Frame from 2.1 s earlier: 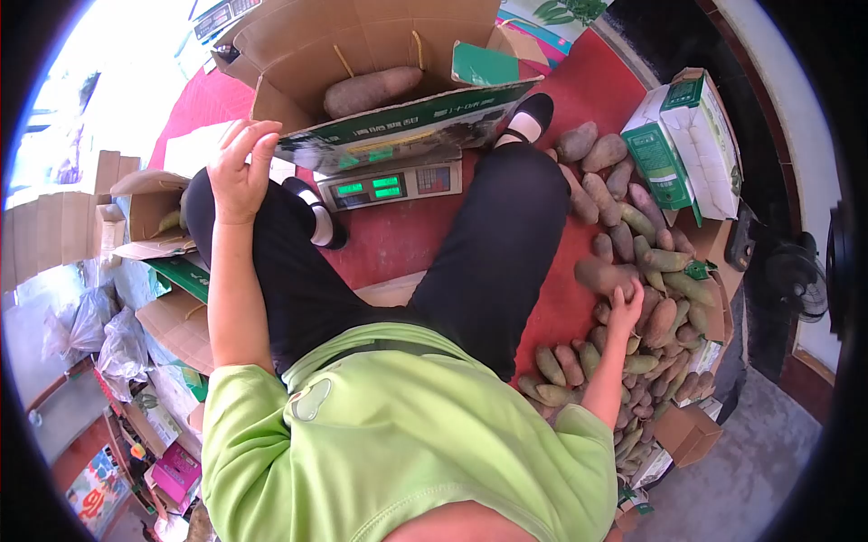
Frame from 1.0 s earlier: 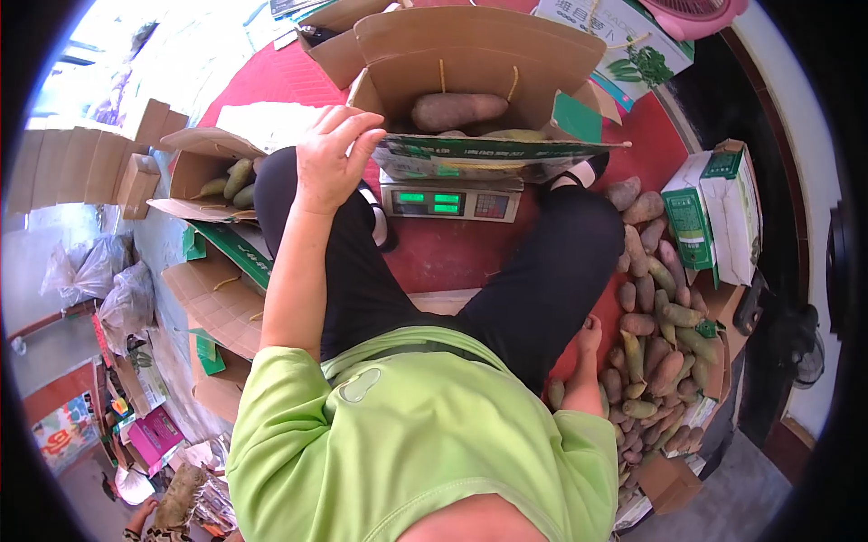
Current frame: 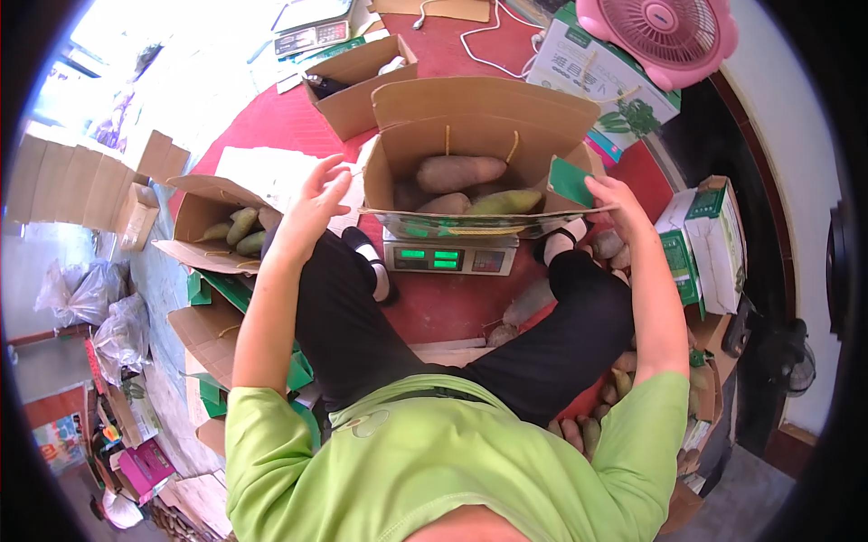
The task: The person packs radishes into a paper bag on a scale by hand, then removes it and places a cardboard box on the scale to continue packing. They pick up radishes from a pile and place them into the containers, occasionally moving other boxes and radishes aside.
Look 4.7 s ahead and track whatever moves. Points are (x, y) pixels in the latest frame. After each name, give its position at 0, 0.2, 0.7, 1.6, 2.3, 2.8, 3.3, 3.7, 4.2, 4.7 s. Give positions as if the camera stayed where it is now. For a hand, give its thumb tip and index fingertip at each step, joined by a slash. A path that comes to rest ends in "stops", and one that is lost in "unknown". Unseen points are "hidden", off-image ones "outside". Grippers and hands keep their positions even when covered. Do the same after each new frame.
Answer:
green and white carton with open flaps: (477, 173) (485, 173) (491, 167) (380, 144) (268, 174) (278, 162) (269, 161) stops
green and white carton with yellow rope handles: (716, 244) (716, 244) (716, 244) (716, 244) (716, 244) (716, 244) (716, 244) (726, 240) (726, 255) (730, 255)
left hand: (339, 170)/(342, 156) (367, 175)/(369, 151) (405, 225)/(409, 223) (213, 160)/(217, 160) (184, 191)/(184, 194) (289, 175)/(293, 162) (447, 243)/(452, 233) (456, 232)/(459, 224) (459, 228)/(463, 220) (459, 223)/(460, 217)
right hand: (588, 178)/(582, 184) (594, 178)/(593, 180) (577, 131)/(583, 98) (412, 45)/(421, 40) (311, 151)/(310, 151) (531, 159)/(529, 152) (682, 220)/(683, 213) (694, 218)/(705, 206) (705, 313)/(710, 319) (715, 212)/(718, 204)

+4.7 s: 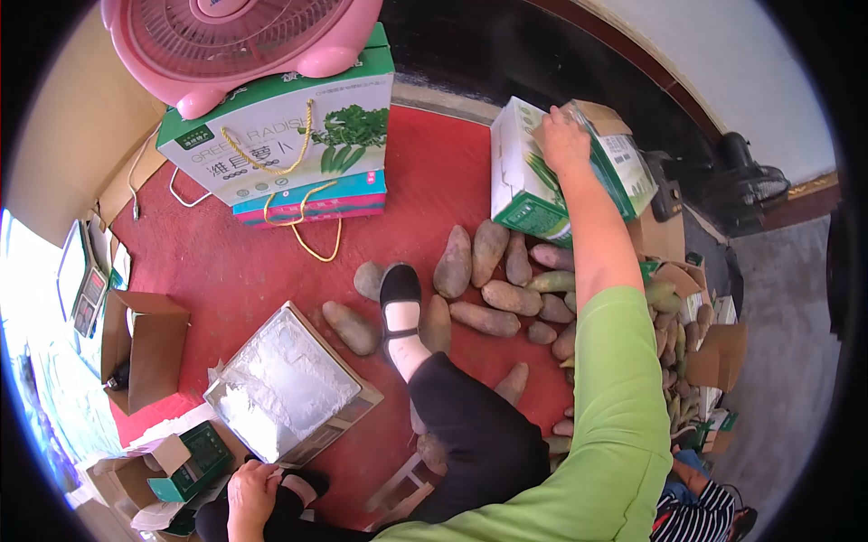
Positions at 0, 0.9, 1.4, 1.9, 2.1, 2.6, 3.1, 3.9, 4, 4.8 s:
green and white carton with yellow rope handles: (608, 160) (640, 193) (561, 387) (187, 509) (224, 512) (249, 467) (253, 469) (270, 454) (270, 452) (255, 460)
left hand: (279, 480)/(275, 472) (274, 507)/(269, 499) (260, 528)/(254, 517) (211, 531)/(161, 529) (217, 527)/(178, 519) (250, 518)/(245, 507) (257, 517)/(253, 503) (264, 509)/(260, 501) stops
right hand: (552, 134)/(549, 118) (651, 242)/(655, 236) (658, 458)/(682, 430) outside (310, 515)/(299, 518) (379, 443)/(374, 433) (481, 420)/(481, 414) (508, 407)/(504, 388) (503, 404)/(497, 382) (503, 401)/(528, 377)

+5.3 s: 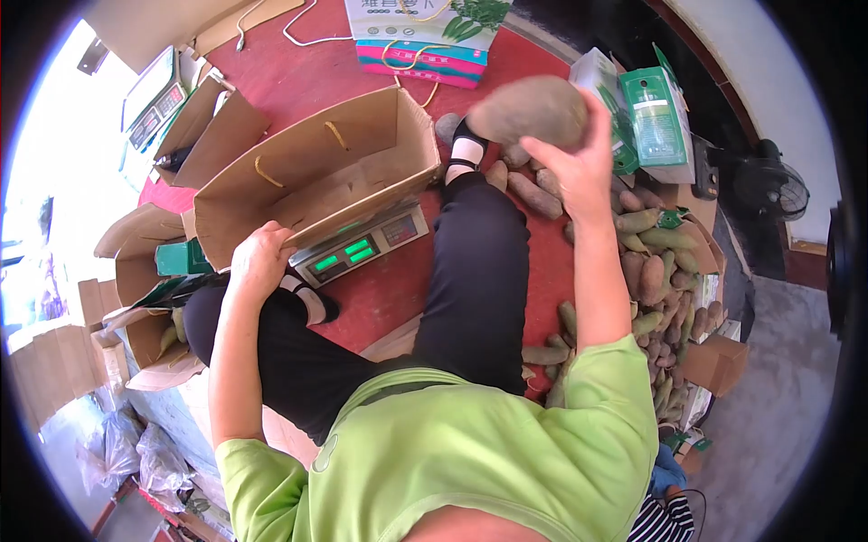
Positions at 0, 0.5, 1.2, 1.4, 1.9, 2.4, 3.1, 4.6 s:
plump reddish-brown radish: (532, 114) (310, 142) (338, 195) stops
long reddish-brown radish: (499, 281) (499, 281) (499, 281) (499, 281) (499, 281) (500, 288) (528, 202) (303, 191)
right hand: (522, 142)/(570, 87) (324, 169)/(307, 109) (527, 213)/(531, 200) (518, 290)/(525, 281) (500, 336)/(511, 324) (484, 303)/(504, 301) (525, 232)/(537, 204) (528, 259)/(532, 247)

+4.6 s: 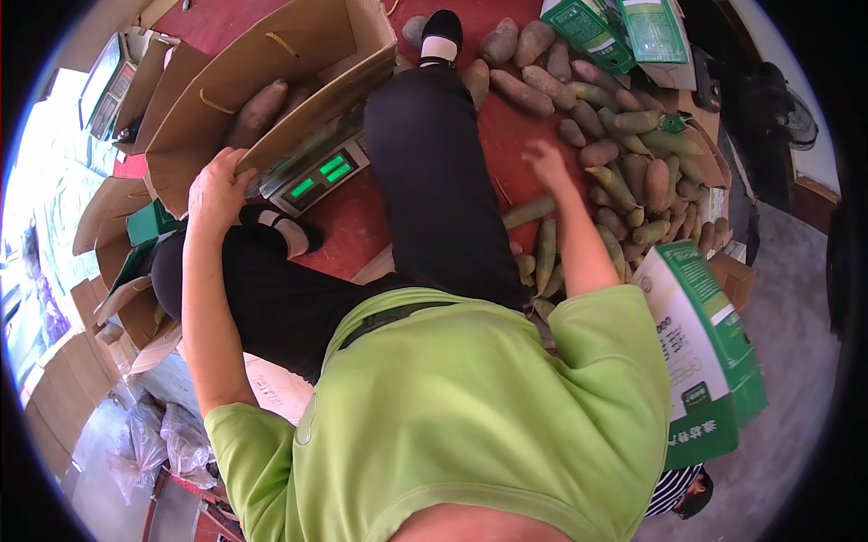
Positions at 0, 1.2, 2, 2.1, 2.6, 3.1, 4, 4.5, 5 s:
green and white radish gift carton: (698, 352) (698, 352) (698, 352) (572, 55) (591, 48) outside outside stops
slender green radish: (529, 211) (529, 211) (529, 211) (529, 211) (529, 211) (529, 211) (528, 170) (535, 184) (532, 131)
right hand: (521, 156)/(524, 144) (518, 193)/(520, 198) (661, 100)/(678, 103) (656, 104)/(667, 101) (681, 58)/(678, 59) outside (505, 199)/(495, 178) (506, 189)/(501, 183) (535, 135)/(545, 121)

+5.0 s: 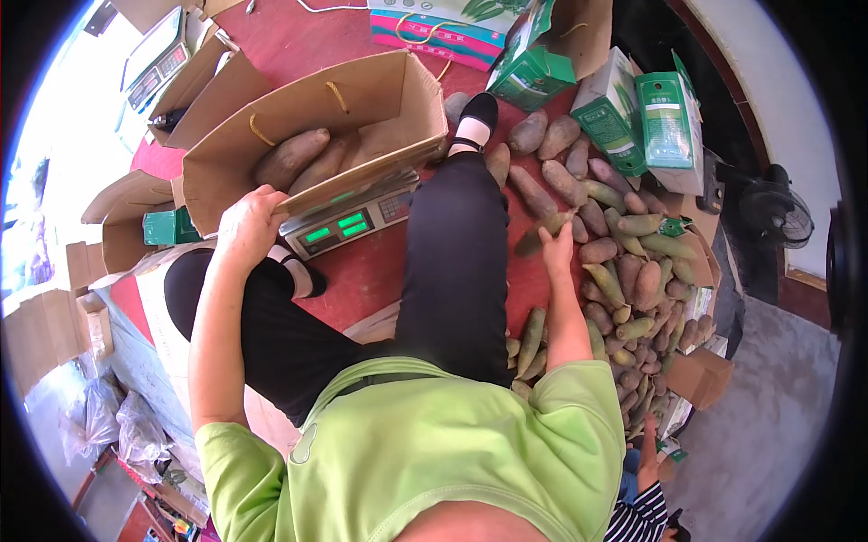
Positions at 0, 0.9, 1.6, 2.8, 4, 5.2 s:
green and white carton with yellow rope handles: (315, 138) (307, 145) (326, 151) (312, 151) (310, 158) (307, 161)
slender green radish: (542, 233) (374, 131) hidden hidden hidden hidden
greyish-pink radish: (502, 330) (502, 330) (502, 330) (508, 282) (349, 145) (349, 145)
left hand: (282, 213)/(286, 204) (283, 218)/(285, 204) (285, 218)/(288, 202) (284, 219)/(286, 203) (283, 219)/(283, 198) (269, 221)/(268, 199)
right hand: (543, 231)/(555, 220) (380, 100)/(388, 59) (502, 306)/(510, 292) (504, 291)/(516, 274) (499, 259)/(506, 242) (498, 334)/(502, 313)

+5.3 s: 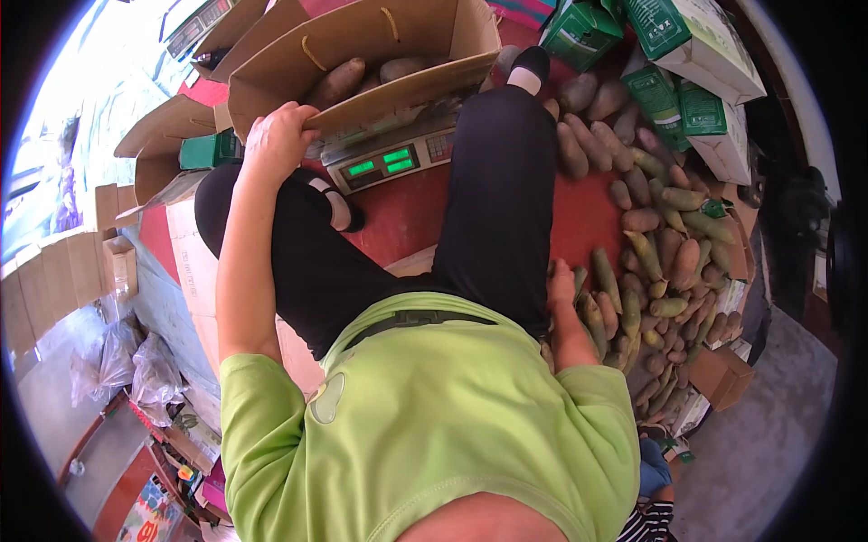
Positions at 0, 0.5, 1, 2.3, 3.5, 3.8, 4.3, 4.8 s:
thick green radish: (559, 278) (631, 138) (377, 54) (375, 75) stops
green radish: hidden hidden hidden hidden (570, 280) (597, 175) outside outside
left hand: (312, 134)/(314, 113) (310, 135)/(309, 121) (310, 134)/(311, 122) (349, 115)/(334, 111) (350, 117)/(334, 113) (349, 117)/(335, 114) (346, 120)/(334, 115) (341, 106)/(325, 83)
right hand: (543, 282)/(550, 262) (650, 154)/(674, 141) (493, 14)/outside (503, 301)/(509, 293) (563, 287)/(572, 275) (582, 185)/(606, 154) outside outside

